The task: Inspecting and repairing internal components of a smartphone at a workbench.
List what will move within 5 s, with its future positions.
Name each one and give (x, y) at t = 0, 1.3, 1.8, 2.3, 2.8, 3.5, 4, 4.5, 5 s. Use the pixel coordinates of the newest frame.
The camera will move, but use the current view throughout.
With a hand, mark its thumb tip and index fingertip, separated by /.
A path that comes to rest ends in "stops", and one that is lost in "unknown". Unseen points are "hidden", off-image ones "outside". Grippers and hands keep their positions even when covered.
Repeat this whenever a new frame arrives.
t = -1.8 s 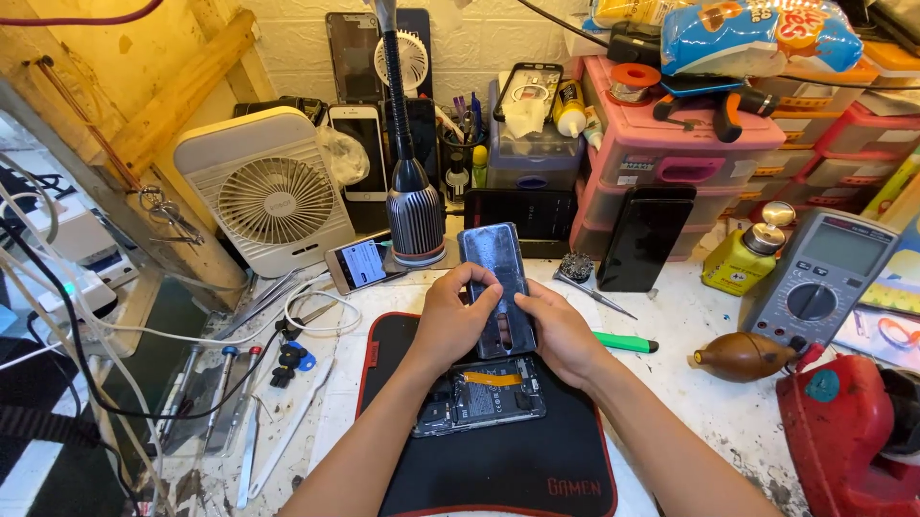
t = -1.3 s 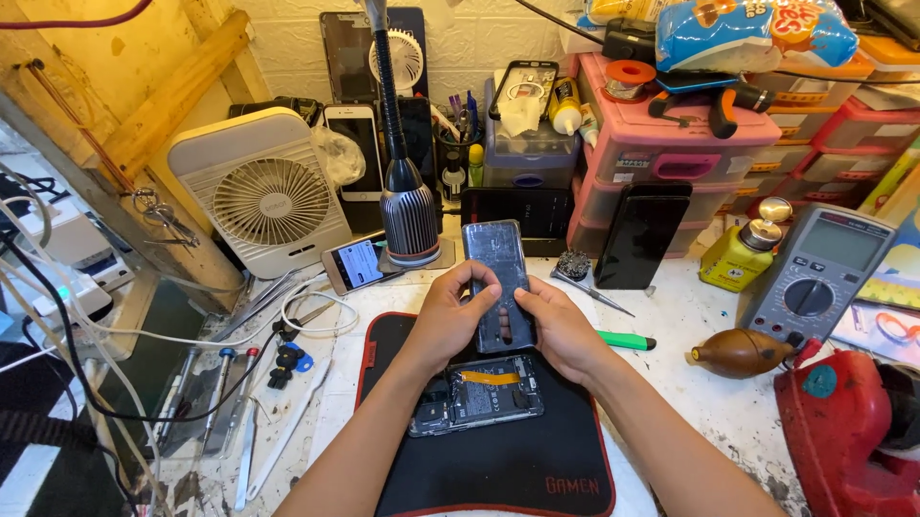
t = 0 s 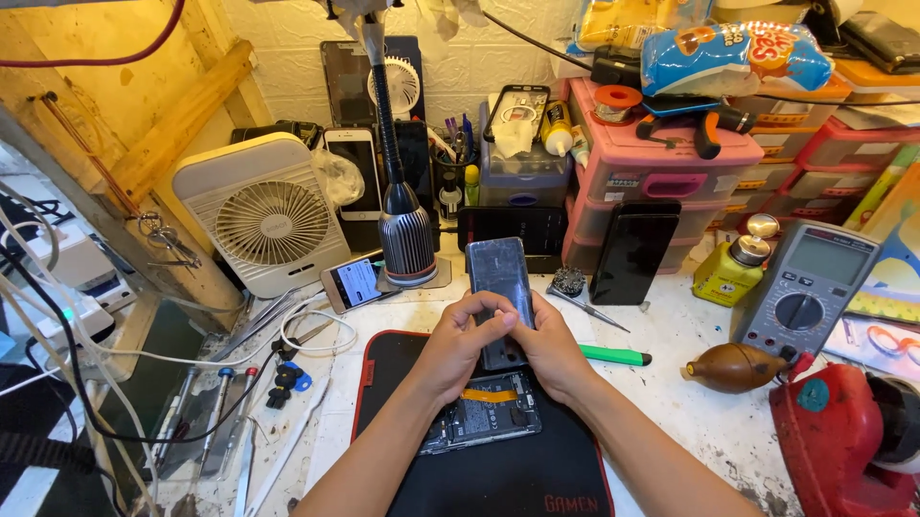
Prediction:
dark blue phone back cover: (502, 293) (495, 305) (497, 305) (495, 305) (495, 305) (500, 301) (500, 313) (501, 315) (489, 317)
left hand: (514, 315)/(516, 309) (498, 314)/(500, 308) (497, 311)/(500, 307) (492, 308)/(497, 306) (497, 312)/(500, 309) (490, 300)/(498, 283) (483, 298)/(457, 247) (491, 294)/(469, 263) (478, 286)/(476, 273)
right hand: (495, 306)/(496, 303) (501, 360)/(482, 298) (503, 358)/(481, 300) (506, 353)/(484, 301) (492, 328)/(481, 303) (495, 324)/(487, 305) (497, 327)/(495, 325) (486, 314)/(489, 324) (487, 339)/(480, 319)

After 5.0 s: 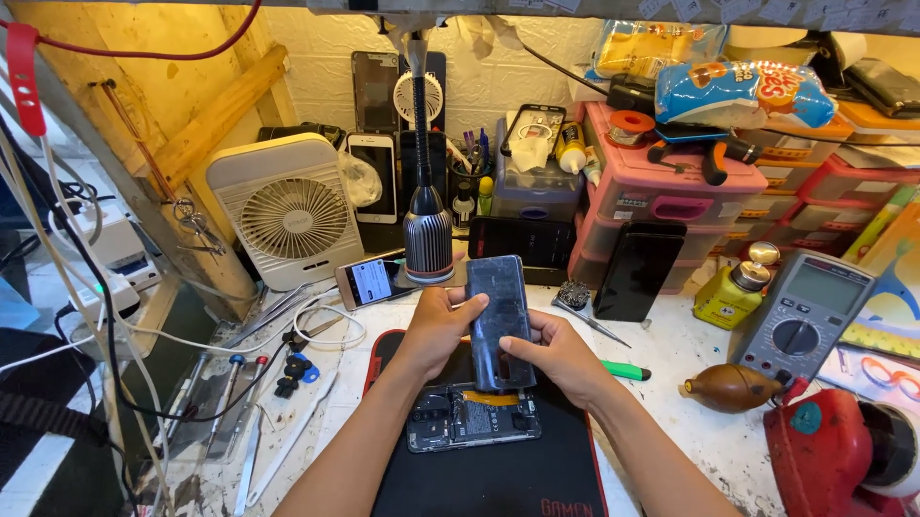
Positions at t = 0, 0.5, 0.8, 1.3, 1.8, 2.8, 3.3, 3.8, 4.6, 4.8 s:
dark blue phone back cover: (500, 322) (503, 321) (505, 323) (499, 321) (506, 345) (506, 356) (498, 354) (500, 350) (508, 368) (504, 373)
left hand: (492, 291)/(489, 279) (495, 296)/(492, 287) (482, 285)/(478, 275) (495, 297)/(481, 282) (493, 292)/(492, 279) (493, 306)/(505, 293) (496, 300)/(488, 317) (485, 287)/(493, 298) (494, 294)/(502, 290) (486, 295)/(497, 299)
right hand: (497, 343)/(490, 324) (512, 319)/(509, 327) (507, 319)/(512, 333) (513, 324)/(510, 334) (515, 328)/(514, 351) (517, 346)/(538, 367) (510, 353)/(520, 369) (516, 348)/(530, 367) (516, 345)/(529, 366) (512, 348)/(521, 367)

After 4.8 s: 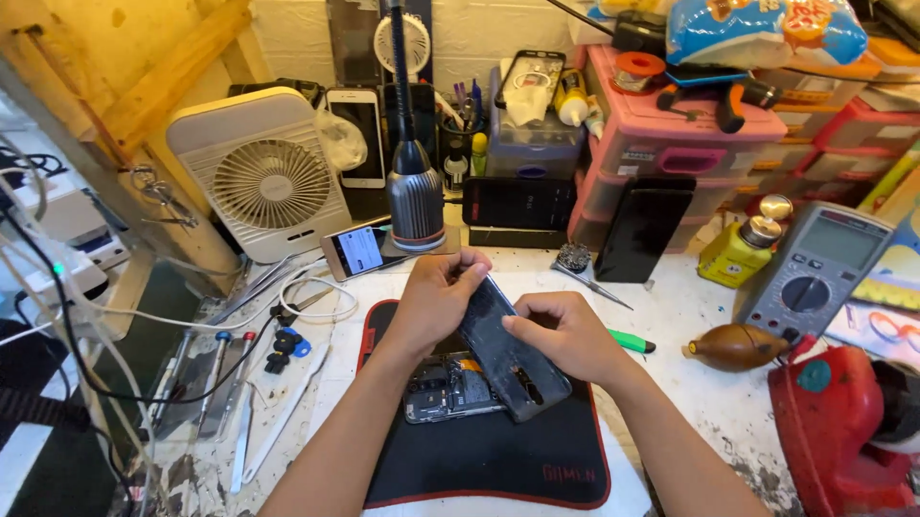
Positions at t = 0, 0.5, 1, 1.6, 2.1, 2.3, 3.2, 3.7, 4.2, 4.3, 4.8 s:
dark blue phone back cover: (503, 346) (539, 274) (512, 253) (491, 239) (500, 227) (485, 227) (496, 235) (498, 237) (499, 228) (492, 234) (512, 252)
left hand: (482, 265)/(494, 269) (519, 285)/(522, 260) (502, 271)/(500, 249) (500, 276)/(490, 243) (502, 273)/(502, 247) (497, 270)/(495, 247) (500, 276)/(488, 249) (498, 281)/(483, 245) (489, 277)/(478, 241) (483, 275)/(488, 248) (493, 288)/(466, 220)
right hand: (511, 320)/(521, 340) (560, 257)/(549, 275) (555, 260)/(541, 278) (622, 254)/(602, 245) outside outside/(911, 469) unknown

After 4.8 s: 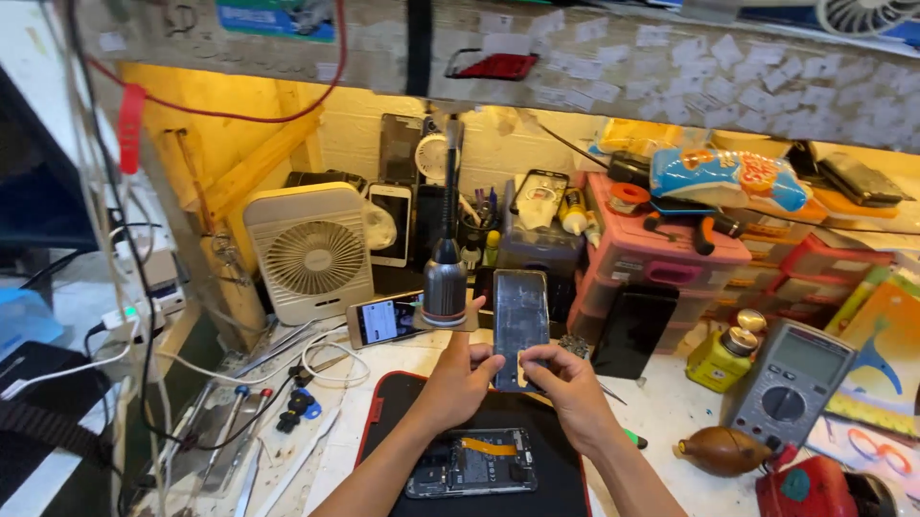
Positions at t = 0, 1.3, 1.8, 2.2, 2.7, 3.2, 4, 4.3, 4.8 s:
dark blue phone back cover: (520, 327) (509, 316) stops
left hand: (502, 358)/(483, 295) (496, 350)/(477, 308) (496, 352)/(502, 329) (498, 350)/(503, 329) (498, 352)/(501, 327) (499, 351)/(504, 321) (501, 352)/(508, 327) (512, 357)/(506, 336) (509, 351)/(501, 335)
right hand: (525, 364)/(521, 358) (519, 372)/(509, 376) (515, 373)/(505, 375) (515, 372)/(505, 377) (516, 375)/(507, 377) (516, 375)/(506, 380) stops

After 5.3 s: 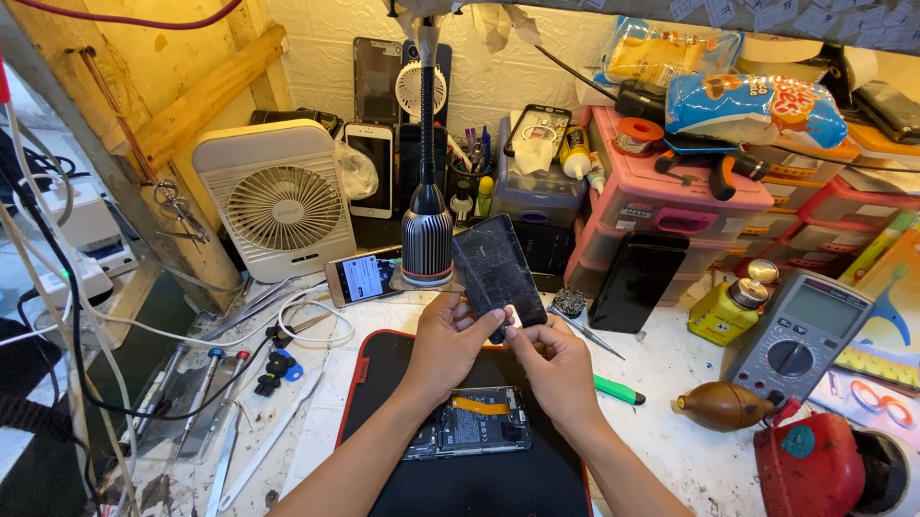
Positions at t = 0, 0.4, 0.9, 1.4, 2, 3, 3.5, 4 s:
dark blue phone back cover: (499, 276) (497, 274) (497, 273) (496, 273) (497, 274) (497, 281) (513, 302) (514, 301)
left hand: (503, 312)/(496, 285) (502, 310)/(479, 293) (504, 307)/(482, 289) (505, 307)/(481, 289) (503, 308)/(487, 294) (503, 314)/(485, 289) (524, 331)/(516, 298) (515, 330)/(509, 296)
right hand: (510, 331)/(502, 343) (509, 329)/(503, 343) (508, 329)/(503, 343) (503, 328)/(501, 343) (507, 327)/(503, 344) (543, 314)/(540, 354) (534, 308)/(524, 323) (534, 317)/(519, 320)

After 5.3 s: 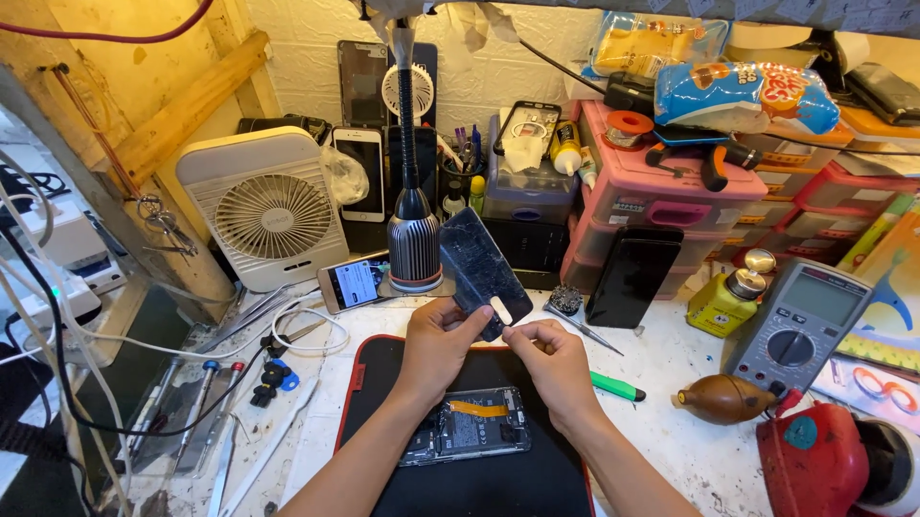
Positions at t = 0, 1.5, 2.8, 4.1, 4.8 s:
dark blue phone back cover: (484, 271) (481, 274) (512, 299) (529, 291) (527, 296)
left hand: (487, 309)/(490, 302) (488, 307)/(480, 304) (516, 332)/(517, 328) (524, 354)/(532, 343) (528, 363)/(533, 343)
right hand: (506, 330)/(501, 336) (502, 334)/(501, 339) (521, 306)/(508, 316) (545, 310)/(527, 302) (542, 308)/(524, 304)

